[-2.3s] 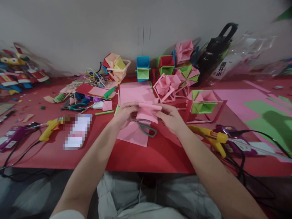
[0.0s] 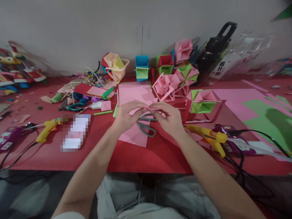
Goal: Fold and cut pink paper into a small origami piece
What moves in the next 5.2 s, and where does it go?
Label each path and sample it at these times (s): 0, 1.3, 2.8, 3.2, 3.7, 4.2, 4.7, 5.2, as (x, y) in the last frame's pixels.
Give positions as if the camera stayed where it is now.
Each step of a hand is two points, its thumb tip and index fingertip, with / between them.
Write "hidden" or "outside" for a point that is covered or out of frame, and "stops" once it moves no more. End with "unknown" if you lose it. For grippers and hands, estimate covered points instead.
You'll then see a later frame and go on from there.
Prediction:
small folded pink paper: (147, 109) (149, 113) (147, 116) (146, 116) (148, 116) (146, 115) (145, 118) (143, 115)
left hand: (147, 110)/(149, 108) (143, 108)/(145, 102) (146, 110)/(146, 113) (144, 110)/(142, 113) (145, 111)/(143, 114) (143, 112)/(142, 115) (144, 113)/(143, 116) (139, 108)/(138, 110)
right hand: (151, 110)/(148, 109) (150, 109)/(148, 108) (147, 112)/(148, 116) (151, 108)/(153, 116) (153, 105)/(158, 116) (149, 110)/(156, 118) (146, 113)/(158, 121) (150, 111)/(154, 118)

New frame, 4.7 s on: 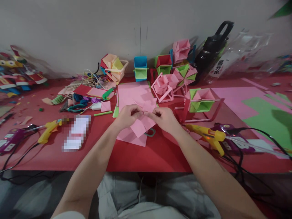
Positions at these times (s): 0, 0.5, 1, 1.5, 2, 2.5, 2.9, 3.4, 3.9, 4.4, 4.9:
small folded pink paper: (144, 118) (142, 114) (142, 112) (141, 110) (146, 110) (147, 115) (146, 114) (144, 115) stops
left hand: (142, 113)/(142, 116) (138, 108)/(137, 111) (135, 107)/(135, 110) (136, 105)/(135, 104) (146, 112)/(147, 109) (143, 112)/(149, 110) (143, 111)/(145, 116) (143, 110)/(146, 112) (143, 111)/(141, 118) stops
right hand: (144, 113)/(156, 120) (148, 111)/(153, 118) (150, 111)/(149, 115) (144, 116)/(146, 106) (149, 110)/(151, 109) (148, 110)/(151, 116) (146, 112)/(150, 119) (147, 113)/(145, 111) (146, 113)/(147, 116) (150, 108)/(148, 114) (145, 114)/(146, 118)

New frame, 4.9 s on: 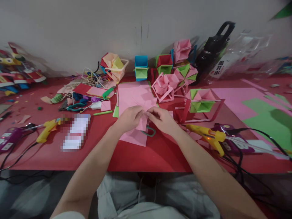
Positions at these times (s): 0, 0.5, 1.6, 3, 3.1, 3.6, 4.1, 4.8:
small folded pink paper: (144, 116) (146, 111) (147, 113) (146, 112) (146, 112) (145, 113) (146, 113) (145, 109)
left hand: (144, 112)/(140, 118) (149, 109)/(140, 114) (147, 115)/(144, 121) (145, 110)/(143, 114) (144, 110)/(141, 115) (142, 111)/(139, 115) (143, 112)/(142, 116) (142, 106)/(139, 108)
right hand: (146, 114)/(147, 118) (152, 106)/(153, 111) (148, 111)/(150, 115) (148, 110)/(149, 114) (149, 109)/(149, 115) (148, 109)/(152, 116) stops

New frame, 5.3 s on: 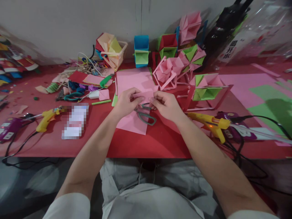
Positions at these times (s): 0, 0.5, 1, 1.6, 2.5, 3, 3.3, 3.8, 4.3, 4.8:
small folded pink paper: (145, 97) (145, 96) (145, 96) (147, 96) (147, 95) (146, 105) (147, 104) (150, 103) (148, 101) (147, 102)
left hand: (146, 99)/(142, 98) (145, 99)/(144, 93) (149, 105)/(147, 90) (143, 94)/(147, 93) (140, 104)/(141, 83) (141, 89)/(143, 91) (146, 106)/(145, 96) (147, 105)/(149, 95) (143, 104)/(148, 87) (142, 104)/(151, 89)
right hand: (148, 99)/(153, 104) (150, 94)/(152, 103) (148, 99)/(152, 99) (148, 100)/(150, 95) (157, 97)/(153, 85) (152, 99)/(150, 92) (152, 96)/(154, 88) (157, 91)/(158, 89) (157, 92)/(156, 87) (154, 94)/(156, 89)

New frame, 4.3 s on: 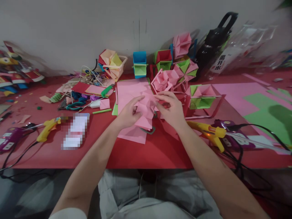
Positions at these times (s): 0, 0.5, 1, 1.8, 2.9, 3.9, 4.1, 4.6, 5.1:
left hand: (142, 114)/(146, 97) (141, 113)/(148, 99) (141, 108)/(140, 106) (142, 110)/(143, 105) (141, 111)/(145, 108) (145, 106)/(144, 100) (146, 106)/(144, 100) (149, 116)/(147, 100) (145, 102)/(146, 104)
right hand: (155, 102)/(153, 97) (151, 104)/(153, 99) (152, 104)/(155, 105) (153, 104)/(154, 99) (151, 106)/(151, 106) (148, 111)/(147, 112) (148, 113)/(147, 113) (151, 112)/(148, 109) (149, 110)/(147, 103)

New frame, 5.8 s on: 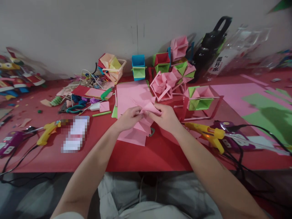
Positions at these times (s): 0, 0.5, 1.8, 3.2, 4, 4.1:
small folded pink paper: (146, 116) (147, 114) (147, 110) (142, 103) (145, 110) (146, 111)
left hand: (145, 115)/(146, 117) (143, 111)/(142, 117) (143, 113)/(149, 113) (137, 100)/(139, 101) (141, 104)/(139, 110) (140, 103)/(139, 111)
right hand: (146, 112)/(153, 116) (148, 112)/(151, 106) (147, 109)/(160, 117) (149, 108)/(148, 105) (149, 106)/(155, 111) (150, 105)/(157, 112)

